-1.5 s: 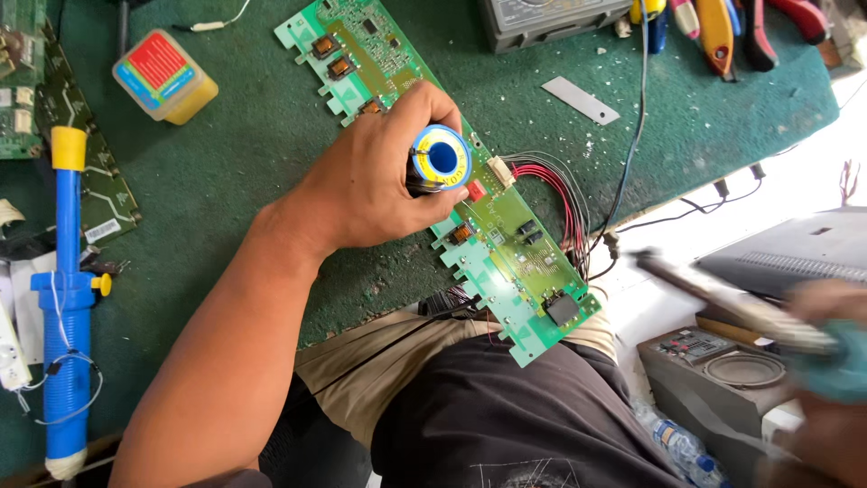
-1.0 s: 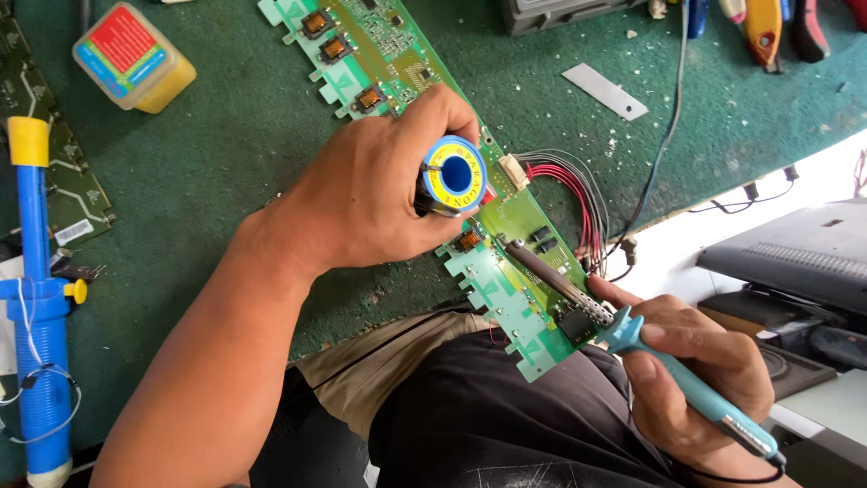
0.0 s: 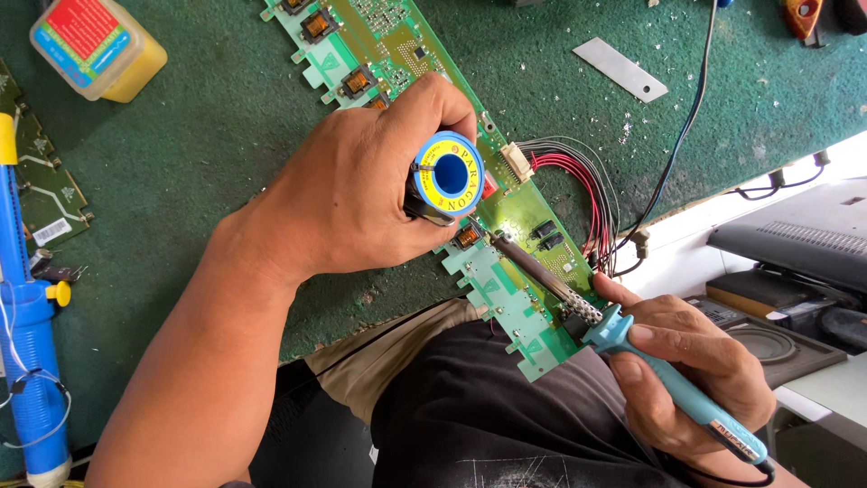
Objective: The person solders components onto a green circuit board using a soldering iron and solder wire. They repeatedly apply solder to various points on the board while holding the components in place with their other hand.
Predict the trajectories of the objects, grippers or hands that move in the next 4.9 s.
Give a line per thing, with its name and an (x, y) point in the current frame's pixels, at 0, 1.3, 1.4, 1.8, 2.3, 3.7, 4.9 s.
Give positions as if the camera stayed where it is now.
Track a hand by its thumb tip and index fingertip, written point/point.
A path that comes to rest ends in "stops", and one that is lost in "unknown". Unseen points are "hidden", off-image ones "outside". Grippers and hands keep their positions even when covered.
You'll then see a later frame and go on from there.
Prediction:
soldering iron with light blue handle: (612, 332) (611, 333) (611, 333) (613, 322) (615, 315) (609, 309) (609, 303)
black metal tweezers: hidden hidden hidden hidden hidden (440, 219) outside
left hand: (454, 219)/(459, 140) (462, 222)/(462, 146) (465, 223)/(463, 145) (452, 217)/(461, 137) (452, 219)/(458, 138) (461, 213)/(462, 141) (304, 15)/(360, 19)
right hand: (627, 361)/(643, 340) (625, 364)/(641, 342) (627, 365)/(641, 342) (627, 354)/(642, 331) (630, 346)/(644, 320) (624, 340)/(639, 316) (622, 330)/(639, 306)

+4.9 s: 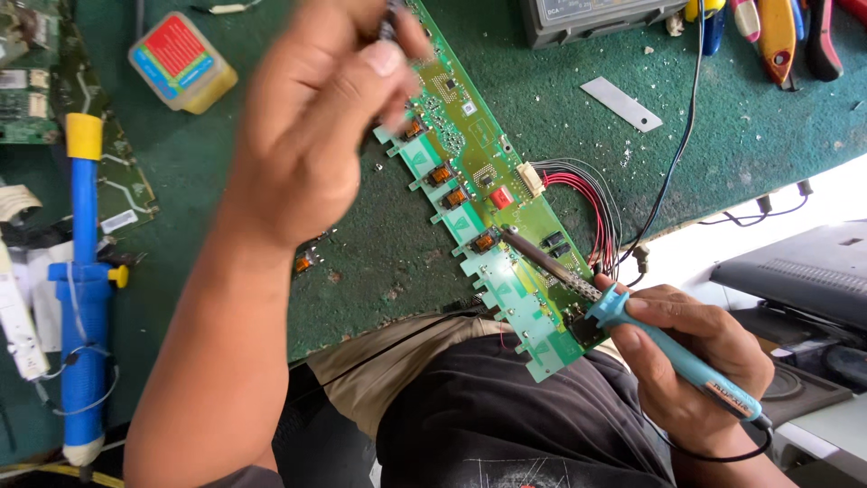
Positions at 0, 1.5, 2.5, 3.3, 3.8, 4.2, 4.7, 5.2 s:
soldering iron with light blue handle: (612, 308) (619, 304) (617, 303) (618, 313) (612, 315) (614, 320) (615, 321) (623, 329)
black metal tweezers: (389, 27) (425, 273) (481, 306) (486, 299) (483, 296) stops
left hand: (387, 52)/(422, 57) (456, 270)/(442, 252) (480, 325)/(480, 331) (481, 322)/(485, 319) (486, 324)/(482, 320) (480, 324)/(483, 310) stops
right hand: (625, 333)/(639, 311) (622, 324)/(637, 303) (623, 321)/(638, 305) (620, 338)/(637, 320) (614, 339)/(634, 320) (618, 342)/(636, 325) (622, 338)/(637, 326) (629, 344)/(649, 339)

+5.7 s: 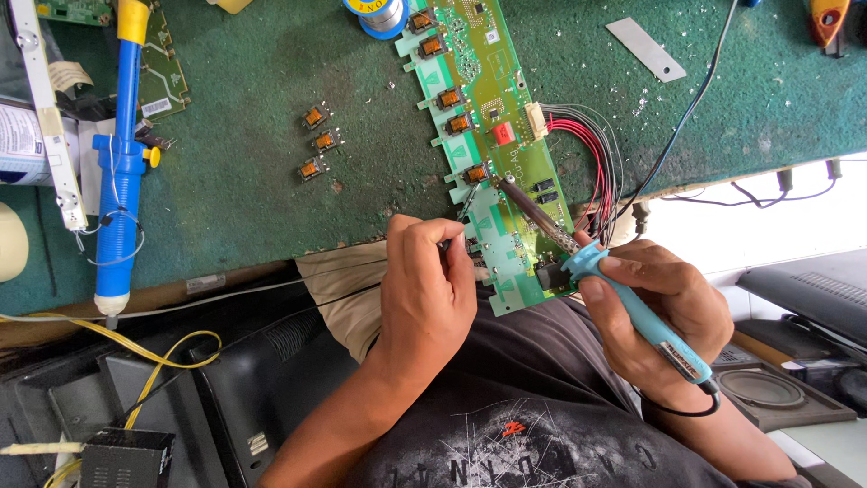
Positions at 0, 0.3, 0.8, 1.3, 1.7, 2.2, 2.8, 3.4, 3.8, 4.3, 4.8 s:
soldering iron with light blue handle: (591, 263) (589, 262) (589, 264) (587, 266) (587, 263) (584, 251) (594, 254) (593, 259) (684, 281) (654, 256) (646, 212)
right hand: (591, 277)/(612, 275) (589, 279)/(611, 278) (589, 282)/(608, 277) (587, 285)/(606, 280) (589, 280)/(610, 278) (584, 271)/(609, 260) (597, 273)/(620, 265) (593, 282)/(614, 268) (693, 309)/(708, 284) (666, 276)/(682, 258) (642, 209)/(662, 200)

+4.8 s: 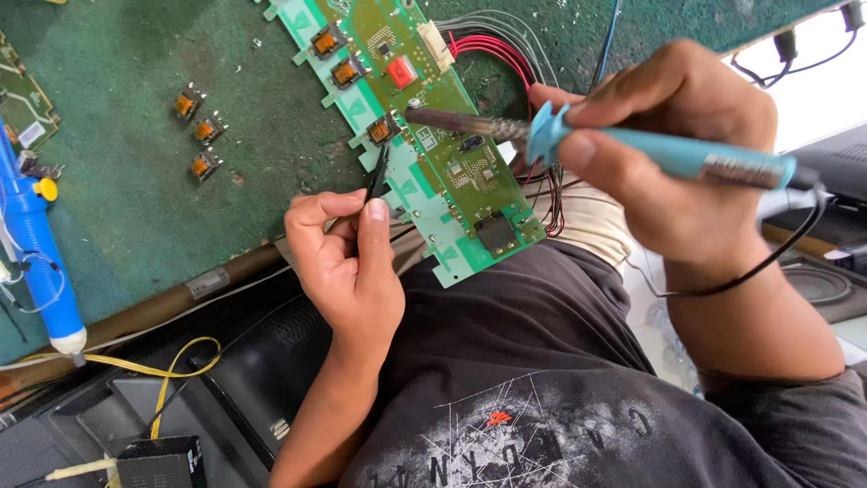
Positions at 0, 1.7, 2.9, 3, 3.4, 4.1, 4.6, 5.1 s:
soldering iron with light blue handle: (576, 140) (755, 194) (562, 233) (555, 243) (498, 232) (478, 223) stops
black metal tweezers: (375, 183) (322, 244) outside outside outside (320, 1) outside (297, 0)
left hand: (370, 210)/(353, 205) (329, 244)/(314, 237) outside outside (314, 3)/outside (352, 33)/(336, 2) outside (334, 16)/outside
right hand: (567, 137)/(595, 119) (778, 216)/(702, 200) (564, 281)/(597, 248) (559, 280)/(586, 251) (495, 264)/(512, 242) (473, 254)/(489, 234) stops

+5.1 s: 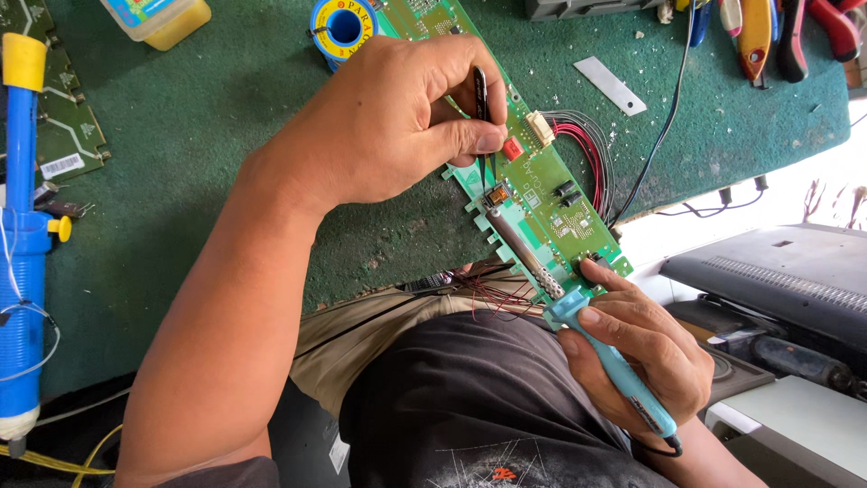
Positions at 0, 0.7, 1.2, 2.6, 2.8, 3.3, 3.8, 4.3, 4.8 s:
soldering iron with light blue handle: (570, 309) (570, 309) (596, 327) (683, 316) (682, 315) (680, 311) (675, 311) (644, 303) (632, 298)
black metal tweezers: (484, 125) (457, 128) (463, 128) (461, 250) (460, 247) (460, 247) (442, 248) (298, 302) (315, 304)
small orange and black transformer: (497, 195) (497, 195) (497, 195) (497, 195) (497, 195) (509, 198) (482, 207) (383, 241) (383, 241)
left hand: (509, 141)/(492, 121) (479, 161)/(470, 138) (488, 159)/(478, 133) (468, 255)/(444, 259) (467, 252)/(441, 256) (468, 252)/(443, 260) (428, 266)/(398, 282) (285, 317)/(242, 339) (323, 309)/(286, 311)
right hand: (563, 334)/(589, 321) (565, 335)/(590, 320) (602, 354)/(618, 335) (703, 344)/(712, 327) (701, 344)/(708, 325) (703, 340)/(707, 322) (702, 338)/(709, 323) (668, 327)/(679, 308) (659, 328)/(674, 303)

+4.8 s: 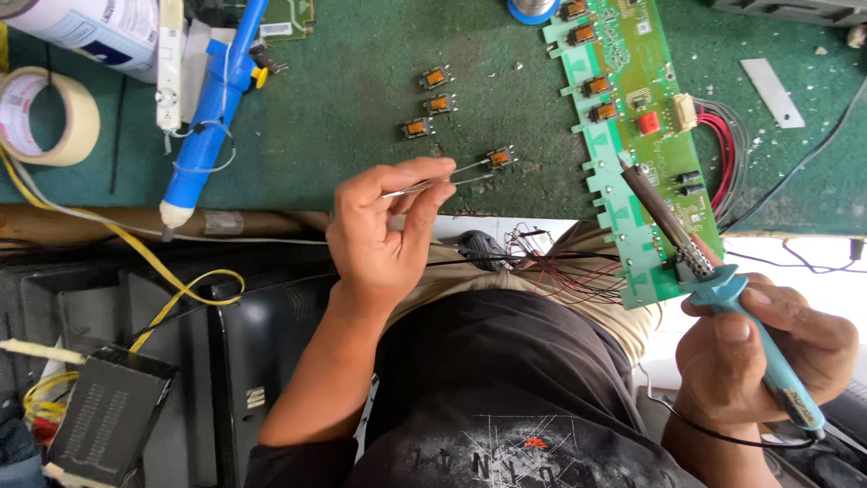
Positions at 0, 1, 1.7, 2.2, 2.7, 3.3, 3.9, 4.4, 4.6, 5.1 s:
soldering iron with light blue handle: (719, 290) (774, 300) (765, 287) (702, 260) (711, 287) (707, 290) (737, 309) (782, 224) (796, 214) (786, 257)
blue solder wire spool: (532, 7) (532, 7) (532, 7) (532, 7) outside outside outside outside (414, 4) (596, 231)
black metal tweezers: (436, 182) (447, 149) (341, 135) (458, 16) outside (522, 7) (494, 5) outside outside (534, 223)
long green circuit board: (629, 102) (629, 102) (629, 102) (623, 89) (627, 126) (626, 129) (611, 137) (605, 141) stops
small orange and black transformer: (501, 157) (484, 161) (378, 145) (387, 141) (397, 137) stops
left hand: (439, 191)/(413, 177) (469, 173)/(458, 95) (379, 162)/(363, 99) (494, 72)/outside (512, 6)/outside (520, 62)/(532, 3) (504, 23)/(509, 23) (387, 28)/outside (430, 36)/outside (610, 271)/(566, 201)
right hand: (740, 321)/(764, 309) (794, 331)/(811, 324) (774, 319)/(754, 311) (617, 289)/(680, 282) (632, 317)/(691, 306) (631, 320)/(691, 312) (648, 367)/(715, 335) (739, 273)/(771, 248) (756, 261)/(784, 237) (671, 317)/(782, 304)

